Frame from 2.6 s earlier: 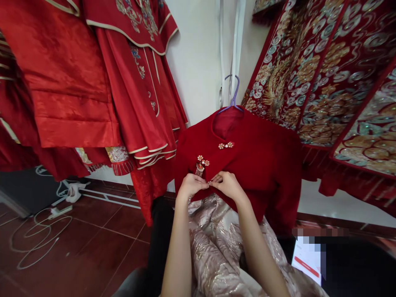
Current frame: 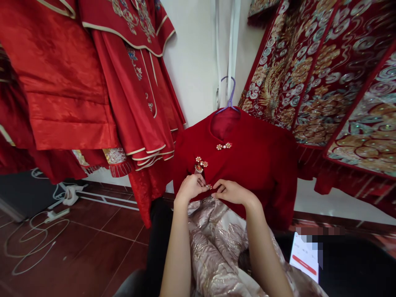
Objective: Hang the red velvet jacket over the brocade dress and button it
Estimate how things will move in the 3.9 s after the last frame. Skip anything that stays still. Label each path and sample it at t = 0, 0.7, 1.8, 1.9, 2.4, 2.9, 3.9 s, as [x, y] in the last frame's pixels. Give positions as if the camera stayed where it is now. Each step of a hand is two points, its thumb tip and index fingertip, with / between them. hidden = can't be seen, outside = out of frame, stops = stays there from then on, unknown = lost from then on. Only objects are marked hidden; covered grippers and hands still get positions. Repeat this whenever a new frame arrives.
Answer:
red velvet jacket: [235, 163] [235, 163] [236, 164] [236, 164] [237, 164] [244, 164] [254, 162]
left hand: [208, 189]/[206, 186] [208, 188]/[206, 186] [204, 164]/[205, 163] [203, 163]/[204, 163] [204, 162]/[205, 163] [218, 148]/[218, 146] [229, 145]/[227, 144]
right hand: [213, 195]/[214, 190] [212, 192]/[214, 190] [219, 189]/[224, 192] [219, 189]/[224, 192] [219, 189]/[223, 192] [233, 191]/[236, 195] [251, 149]/[262, 142]

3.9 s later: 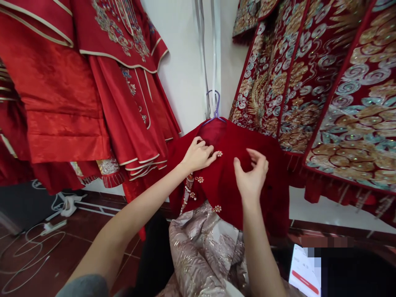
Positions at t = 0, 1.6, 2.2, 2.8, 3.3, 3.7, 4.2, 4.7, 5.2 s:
red velvet jacket: [228, 173] [257, 203] [170, 201] stops
pink brocade dress: [207, 247] [207, 247] [210, 223] [210, 227] [211, 227] [214, 228] [217, 236] [215, 239] [216, 236]
left hand: [216, 155]/[214, 153] [183, 191]/[184, 184] [187, 141]/[189, 140] [181, 143]/[184, 141] [173, 142]/[175, 141] [174, 172]/[177, 173] [205, 169]/[206, 169] stops
right hand: [236, 158]/[246, 151] [268, 178]/[268, 174] [264, 143]/[262, 136] [272, 140]/[268, 135] [281, 144]/[278, 142] unknown

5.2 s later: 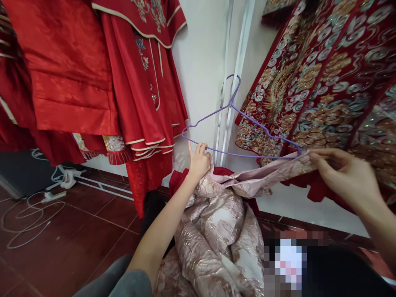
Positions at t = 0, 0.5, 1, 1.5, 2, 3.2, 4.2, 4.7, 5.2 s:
red velvet jacket: [220, 173] [220, 173] [220, 173] [220, 173] [220, 173] [180, 186] [181, 177] [277, 199] [276, 199]
pink brocade dress: [220, 221] [222, 220] [218, 216] [219, 213] [221, 216] [218, 212] stops
left hand: [211, 157]/[211, 158] [224, 161]/[222, 162] [198, 147]/[200, 148] [172, 134]/[174, 136] [198, 128]/[198, 133] [180, 175]/[181, 174] [179, 162]/[181, 163] [179, 158]/[180, 160] [186, 169]/[188, 167]
right hand: [312, 158]/[310, 154] [270, 121]/[268, 120] [269, 130]/[268, 126] [272, 128]/[271, 125] [269, 130]/[269, 124] [243, 182]/[241, 179] [272, 192]/[267, 177] [280, 170]/[276, 166] unknown

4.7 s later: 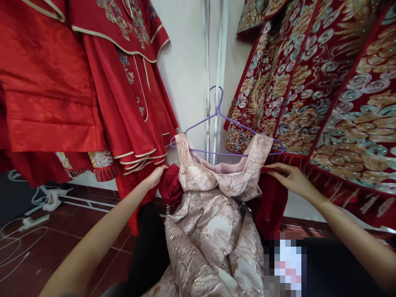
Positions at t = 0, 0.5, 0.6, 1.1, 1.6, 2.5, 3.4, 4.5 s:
red velvet jacket: [266, 202] [266, 202] [265, 202] [264, 202] [228, 159] [222, 143] [229, 182] [222, 184]
left hand: [170, 168]/[172, 169] [179, 179]/[180, 177] [179, 179]/[180, 177] [175, 179]/[177, 178] [181, 153]/[178, 150] [179, 147]/[179, 134] [203, 158]/[206, 150] [210, 159]/[209, 157]

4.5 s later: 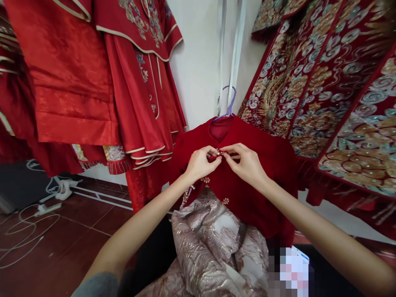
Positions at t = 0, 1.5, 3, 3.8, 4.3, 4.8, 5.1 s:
red velvet jacket: [236, 181] [237, 178] [235, 166] stops
left hand: [220, 158]/[219, 156] [219, 155]/[222, 155] [196, 164]/[196, 165] stops
right hand: [226, 155]/[220, 152] [223, 154]/[223, 151] [211, 187]/[216, 176] [207, 172]/[206, 167] [207, 170]/[207, 163] [203, 167]/[203, 159] [202, 165]/[202, 159]

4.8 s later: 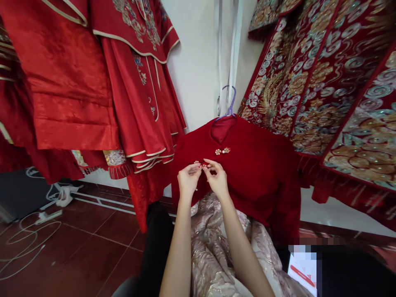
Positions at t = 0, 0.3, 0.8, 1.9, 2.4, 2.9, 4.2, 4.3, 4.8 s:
left hand: [201, 168]/[201, 165] [201, 168]/[201, 165] [194, 175]/[195, 174] [197, 195]/[197, 188] [195, 194]/[197, 188] [197, 191]/[198, 186] stops
right hand: [206, 168]/[205, 160] [205, 166]/[204, 160] [218, 177]/[216, 176] [216, 193]/[213, 191] [207, 197]/[204, 195] [203, 186]/[200, 185] [210, 199]/[211, 202] [211, 204]/[210, 207] [208, 188]/[203, 186]

